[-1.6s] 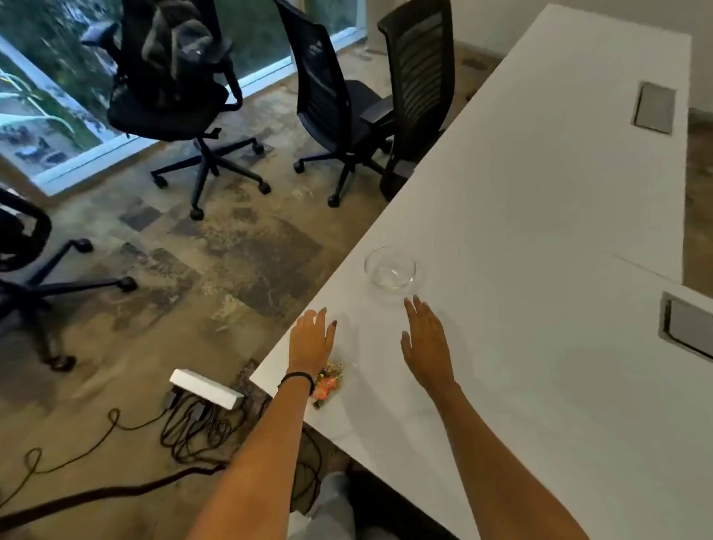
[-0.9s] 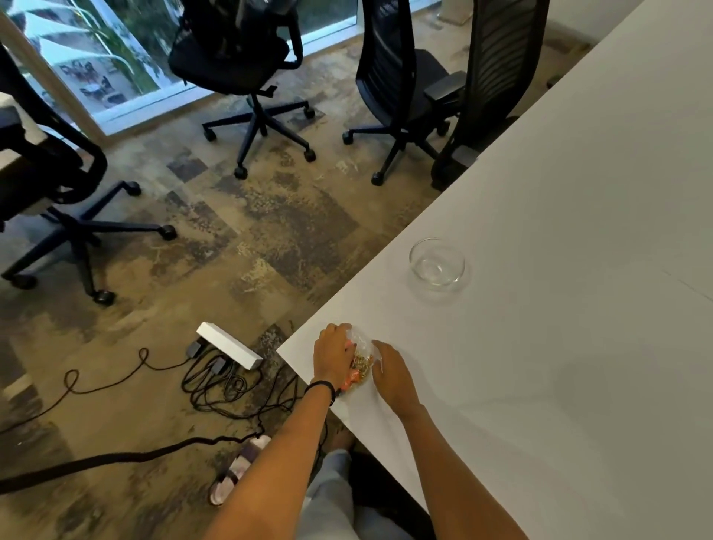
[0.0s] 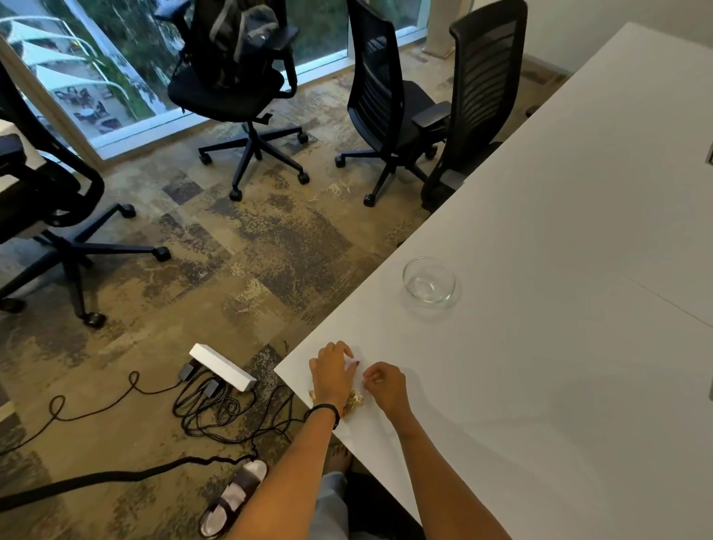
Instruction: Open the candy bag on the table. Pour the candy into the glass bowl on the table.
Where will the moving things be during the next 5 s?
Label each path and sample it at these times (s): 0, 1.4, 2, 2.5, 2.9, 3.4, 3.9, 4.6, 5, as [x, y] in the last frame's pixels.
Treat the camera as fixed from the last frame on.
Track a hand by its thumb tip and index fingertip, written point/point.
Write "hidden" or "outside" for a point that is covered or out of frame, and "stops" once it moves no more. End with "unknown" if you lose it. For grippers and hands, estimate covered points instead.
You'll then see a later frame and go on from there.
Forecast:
clear plastic candy bag: [351, 390] [468, 386] [506, 401] [506, 411] [508, 410] [504, 394] [481, 346] [450, 311] [447, 301]
gold and orange wrapped candies: [350, 402] [458, 389] [488, 403] [489, 405] [489, 405] [485, 390] [470, 354] [441, 316] [435, 306]
left hand: [356, 359]/[353, 360] [472, 355]/[468, 371] [518, 369]/[508, 385] [498, 384]/[489, 388] [502, 387]/[496, 389] [512, 365]/[505, 375] [470, 302]/[478, 319] [427, 291]/[443, 307] [433, 292]/[445, 303]
right hand: [367, 381]/[364, 380] [482, 374]/[493, 384] [525, 395]/[536, 401] [540, 427]/[537, 422] [545, 416]/[542, 416] [526, 388]/[514, 383] [497, 344]/[476, 343] [463, 314]/[456, 316] [456, 305]/[453, 308]

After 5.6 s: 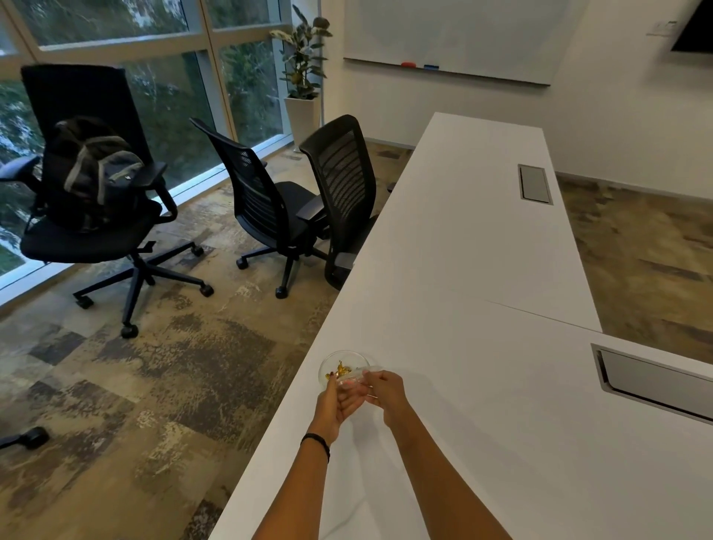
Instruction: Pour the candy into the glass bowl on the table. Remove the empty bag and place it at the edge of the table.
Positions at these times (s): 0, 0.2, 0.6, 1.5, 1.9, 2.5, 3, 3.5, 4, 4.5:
clear plastic candy bag: [354, 376] [355, 374] [361, 381] [431, 451] [470, 480] outside outside [280, 532] [280, 532] hidden
left hand: [336, 375]/[358, 381] [333, 370]/[354, 377] [337, 372]/[355, 376] [398, 407]/[403, 407] [444, 443]/[451, 451] [295, 518]/[294, 522] [282, 535]/[275, 527] [284, 476]/[282, 463] [301, 433]/[306, 422] [324, 370]/[328, 364]
right hand: [364, 375]/[361, 378] [363, 370]/[360, 374] [369, 377]/[366, 383] [433, 475]/[437, 474] [481, 467]/[482, 448] [447, 526]/[443, 516] outside/[424, 534] [433, 523]/[421, 511] [403, 452]/[392, 442] [375, 385]/[365, 384]

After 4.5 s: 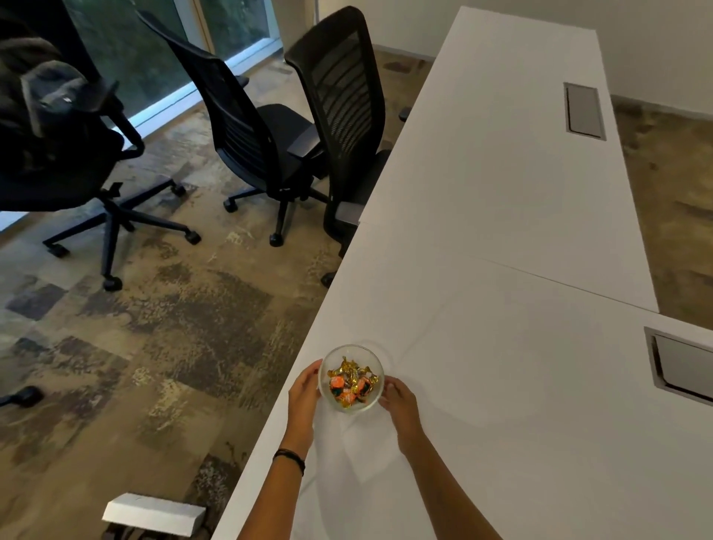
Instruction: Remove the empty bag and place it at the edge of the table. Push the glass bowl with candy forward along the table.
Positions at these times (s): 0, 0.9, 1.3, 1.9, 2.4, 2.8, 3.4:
gold and orange wrapped candies: [352, 383] [375, 365] [433, 363] [596, 423] [657, 463] [648, 463] [643, 464]
small glass bowl: [351, 379] [374, 361] [431, 357] [594, 414] [658, 455] [649, 457] [646, 458]
left hand: [325, 372]/[330, 363] [351, 348]/[363, 341] [410, 337]/[423, 331] [566, 385]/[569, 378] [640, 425]/[633, 412] [630, 432]/[626, 421] [627, 431]/[622, 419]
right hand: [387, 386]/[375, 383] [402, 352]/[386, 350] [466, 351]/[443, 348] [648, 412]/[618, 396] [707, 470]/[689, 453] [688, 469]/[676, 460] [686, 475]/[687, 468]

